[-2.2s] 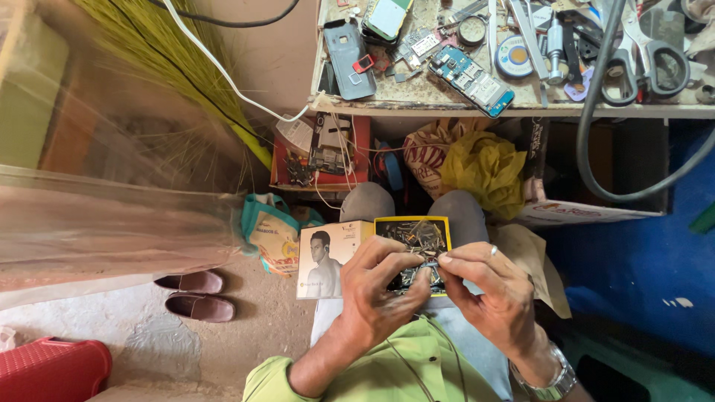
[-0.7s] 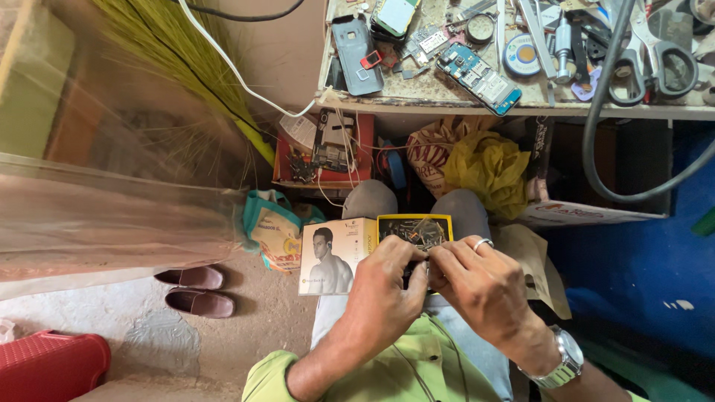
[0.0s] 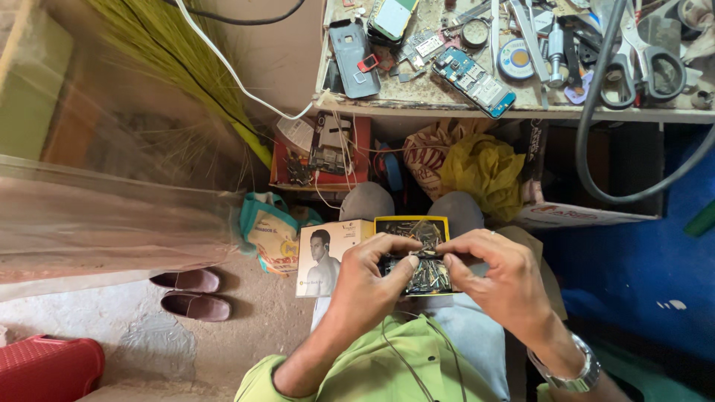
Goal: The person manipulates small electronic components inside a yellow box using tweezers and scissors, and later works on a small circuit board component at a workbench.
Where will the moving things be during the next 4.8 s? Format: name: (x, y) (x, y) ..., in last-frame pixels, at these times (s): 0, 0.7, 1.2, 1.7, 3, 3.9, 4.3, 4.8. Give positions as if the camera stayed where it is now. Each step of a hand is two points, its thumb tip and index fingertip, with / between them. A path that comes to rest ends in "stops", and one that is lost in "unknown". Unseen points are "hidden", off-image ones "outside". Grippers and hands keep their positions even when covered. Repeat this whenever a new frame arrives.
black phone housing frame: (425, 271) (427, 278) (429, 265) (429, 251) (422, 263) stops
metal tweezers: (495, 31) (495, 31) (495, 31) (492, 12) (490, 246) (475, 262) stops
left hand: (412, 261)/(415, 250) (416, 265)/(427, 262) (419, 255)/(426, 246) (422, 263)/(420, 249) (410, 250)/(423, 243) (415, 254)/(428, 248) stops
right hand: (448, 259)/(445, 247) (447, 258)/(442, 254) (531, 90)/(535, 87) (504, 53)/(508, 27) (453, 254)/(457, 243) (437, 263)/(444, 250) stops

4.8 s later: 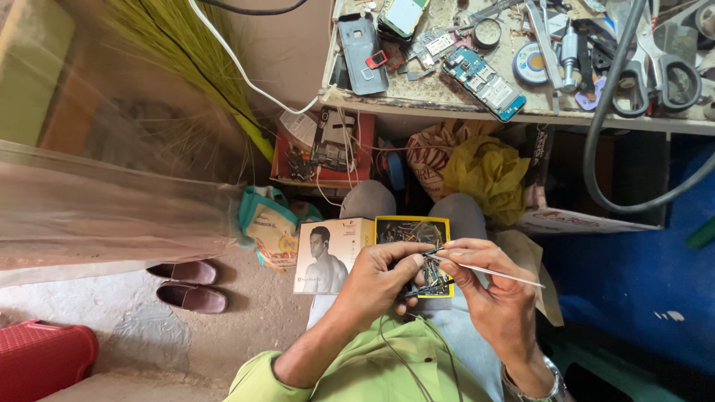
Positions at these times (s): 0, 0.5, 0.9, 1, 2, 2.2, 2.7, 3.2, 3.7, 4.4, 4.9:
black phone housing frame: (426, 272) (425, 273) (426, 273) (426, 273) (427, 275) (427, 274) (430, 273) (428, 273) (435, 247) (438, 247) (436, 260)
metal tweezers: (486, 271) (482, 271) (481, 275) (481, 275) (484, 275) (486, 275) (511, 272) (503, 274) (507, 266) (522, 269) (482, 251)
left hand: (419, 258)/(433, 249) (419, 257)/(432, 251) (419, 257)/(432, 251) (420, 258)/(432, 251) (422, 260)/(427, 257) (423, 260)/(429, 255) (422, 257)/(422, 255) (424, 259)/(431, 248) (426, 264)/(426, 242) (416, 272)/(426, 246) (428, 270)/(426, 255)
right hand: (445, 267)/(450, 254) (440, 264)/(447, 253) (438, 265)/(449, 255) (439, 264)/(449, 256) (439, 265)/(450, 255) (440, 264)/(452, 255) (464, 263)/(474, 253) (459, 270)/(470, 257) (467, 266)/(475, 254) (483, 263)/(481, 258) (460, 256)/(463, 240)

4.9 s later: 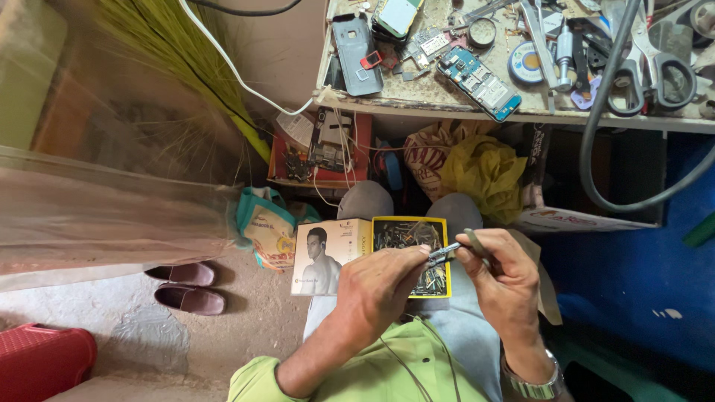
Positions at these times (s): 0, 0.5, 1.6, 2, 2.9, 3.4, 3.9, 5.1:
black phone housing frame: (433, 257) (436, 262) (430, 280) stops
metal tweezers: (479, 248) (476, 257) (475, 251) (537, 243) (495, 272) (489, 269) stops
left hand: (426, 267)/(424, 252) (425, 273)/(429, 255) (423, 274)/(421, 260) (422, 276)/(429, 271) stops
right hand: (458, 253)/(461, 237) (456, 258)/(461, 247) (461, 266)/(460, 256) (526, 246)/(500, 246) (467, 278)/(468, 266) (459, 274)/(463, 263) stops

